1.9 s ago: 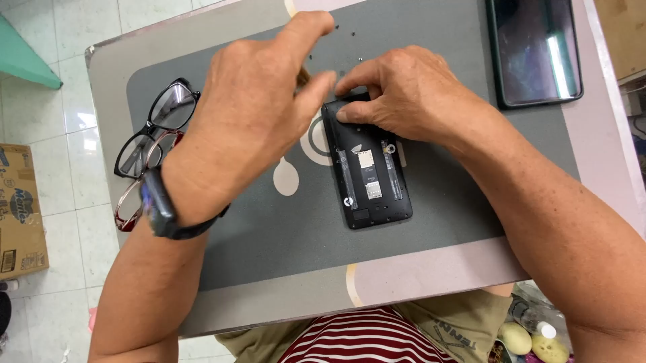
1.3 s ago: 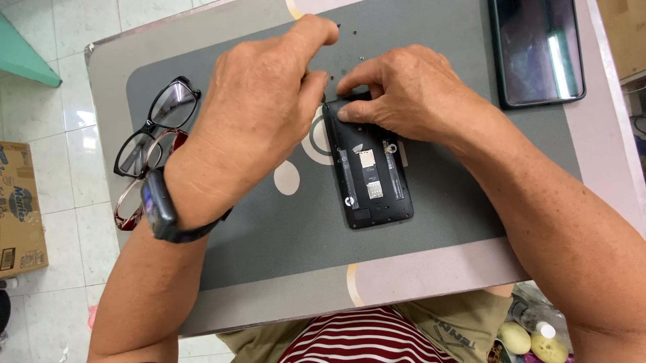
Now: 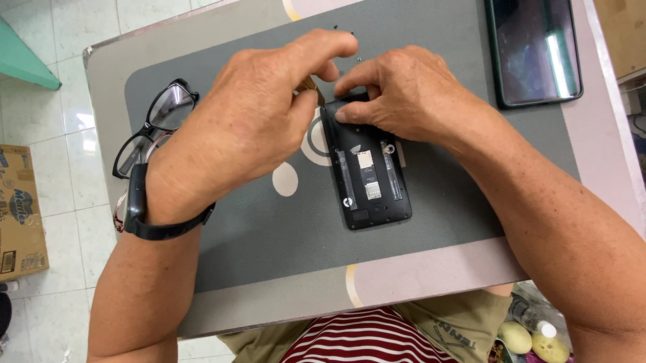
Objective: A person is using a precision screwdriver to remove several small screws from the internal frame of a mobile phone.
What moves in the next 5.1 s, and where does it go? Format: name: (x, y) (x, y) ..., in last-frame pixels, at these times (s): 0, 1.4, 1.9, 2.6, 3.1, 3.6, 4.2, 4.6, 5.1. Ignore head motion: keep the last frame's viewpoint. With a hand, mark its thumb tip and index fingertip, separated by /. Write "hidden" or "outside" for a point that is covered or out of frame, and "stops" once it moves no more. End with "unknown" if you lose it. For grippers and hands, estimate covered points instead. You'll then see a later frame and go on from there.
left hand: (289, 95)/(348, 52) (302, 88)/(345, 63) (306, 79)/(331, 44) (316, 89)/(342, 54) (301, 82)/(339, 55) (299, 84)/(335, 41) (302, 75)/(336, 46) (297, 83)/(337, 54) (307, 91)/(340, 56)
right hand: (343, 114)/(345, 109) (342, 113)/(338, 102) (342, 113)/(338, 103) (344, 112)/(335, 102) (342, 113)/(338, 98) (340, 113)/(338, 99) (340, 113)/(338, 96) (341, 114)/(338, 102) (342, 112)/(338, 101)

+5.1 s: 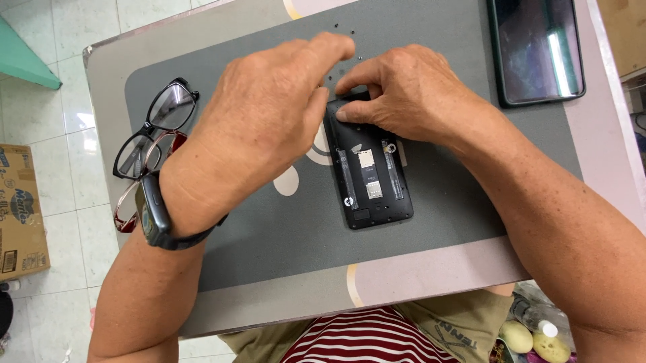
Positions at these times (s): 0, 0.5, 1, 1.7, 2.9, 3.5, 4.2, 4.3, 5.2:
left hand: (308, 90)/(341, 55) (309, 85)/(345, 79) (319, 86)/(352, 44) (309, 78)/(332, 47) (309, 81)/(327, 44) (305, 91)/(347, 78) (318, 95)/(346, 46) (296, 87)/(333, 56) (327, 82)/(325, 45)

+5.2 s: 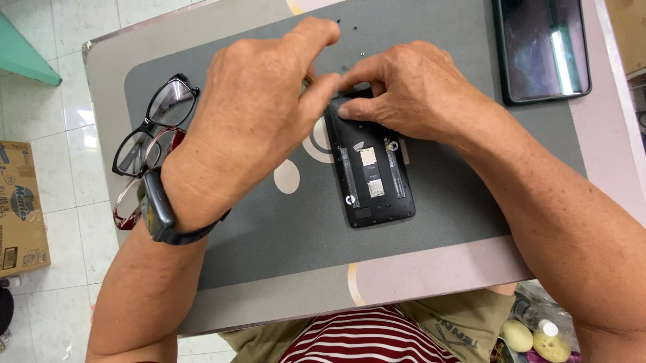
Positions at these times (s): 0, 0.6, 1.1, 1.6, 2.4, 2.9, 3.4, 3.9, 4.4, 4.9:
left hand: (329, 78)/(328, 41) (322, 77)/(330, 56) (308, 94)/(349, 67) (303, 84)/(342, 55) (304, 76)/(328, 44) (306, 76)/(344, 56) (305, 87)/(342, 64) (308, 85)/(330, 51) (315, 74)/(322, 54) (311, 88)/(335, 50)

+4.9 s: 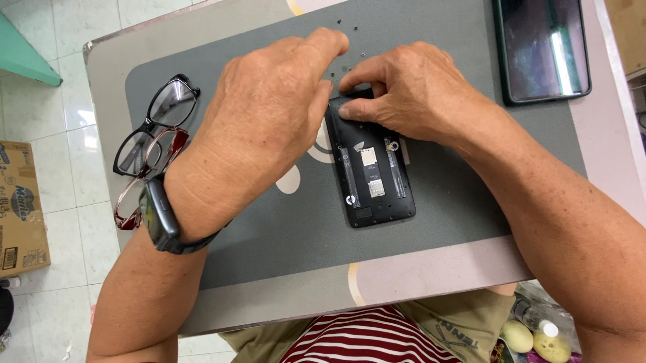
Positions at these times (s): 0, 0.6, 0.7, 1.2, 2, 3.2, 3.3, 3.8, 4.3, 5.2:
gold precision screwdriver: hidden hidden hidden (316, 91) (318, 75) (372, 98) (367, 101) (363, 82) outside outside
left hand: (312, 88)/(335, 50) (310, 83)/(326, 53) (314, 82)/(330, 48) (309, 82)/(330, 45) (333, 69)/(336, 77) (364, 121)/(356, 116) (355, 134)/(337, 143) (346, 119)/(333, 135) (300, 105)/(300, 114) (314, 113)/(311, 107)
right hand: (346, 110)/(339, 96) (346, 109)/(338, 98) (347, 108)/(339, 98) (349, 108)/(343, 90) (369, 61)/(366, 61) (362, 91)/(359, 100) (369, 72)/(375, 88) (345, 105)/(346, 45) outside outside

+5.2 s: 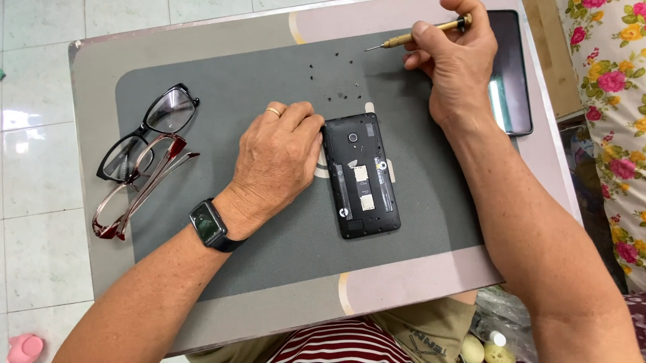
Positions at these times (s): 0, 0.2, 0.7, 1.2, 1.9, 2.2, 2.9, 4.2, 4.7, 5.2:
gold precision screwdriver: (416, 35) (406, 31) (386, 38) (394, 47) (407, 59) (406, 59) (406, 59) (469, 218) stops
tiny black screw: (358, 97) (358, 97) (358, 97) (358, 97) (358, 97) (358, 97) (361, 94) (407, 223) stops
left hand: (316, 132)/(314, 126) (315, 131)/(315, 127) (309, 128)/(315, 126) (310, 128)/(317, 126) (309, 127)/(315, 125) (309, 128)/(315, 126) (310, 126)/(315, 124) (314, 125)/(313, 133) (292, 132)/(314, 125) (300, 130)/(313, 128)
right hand: (418, 26)/(442, 9) (408, 23)/(431, 10) (416, 33)/(419, 29) (426, 77)/(432, 74) (403, 54)/(416, 29) (402, 58)/(415, 28) (401, 57)/(413, 27) (470, 218)/(503, 191) (464, 218)/(497, 192) (460, 218)/(494, 191)

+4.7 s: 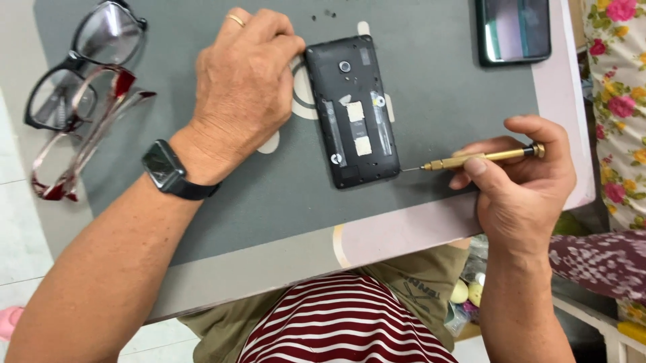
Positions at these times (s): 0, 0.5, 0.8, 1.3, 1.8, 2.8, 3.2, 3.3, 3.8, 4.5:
gold precision screwdriver: (472, 159) (471, 159) (468, 161) (466, 160) (467, 159) (465, 162) (466, 162) (465, 162) (461, 158) (458, 157)
left hand: (268, 62)/(295, 53) (278, 59)/(294, 57) (278, 56)/(295, 56) (283, 55)/(296, 56) (280, 54)/(297, 56) (283, 57)/(296, 58) stops
right hand: (470, 159)/(510, 126) (464, 159)/(507, 125) (462, 160)/(502, 127) (462, 155)/(498, 126) (461, 156)/(498, 127) (459, 160)/(495, 129) (460, 161)/(500, 128) (459, 161)/(495, 127) (457, 152)/(488, 119) (461, 145)/(482, 114)

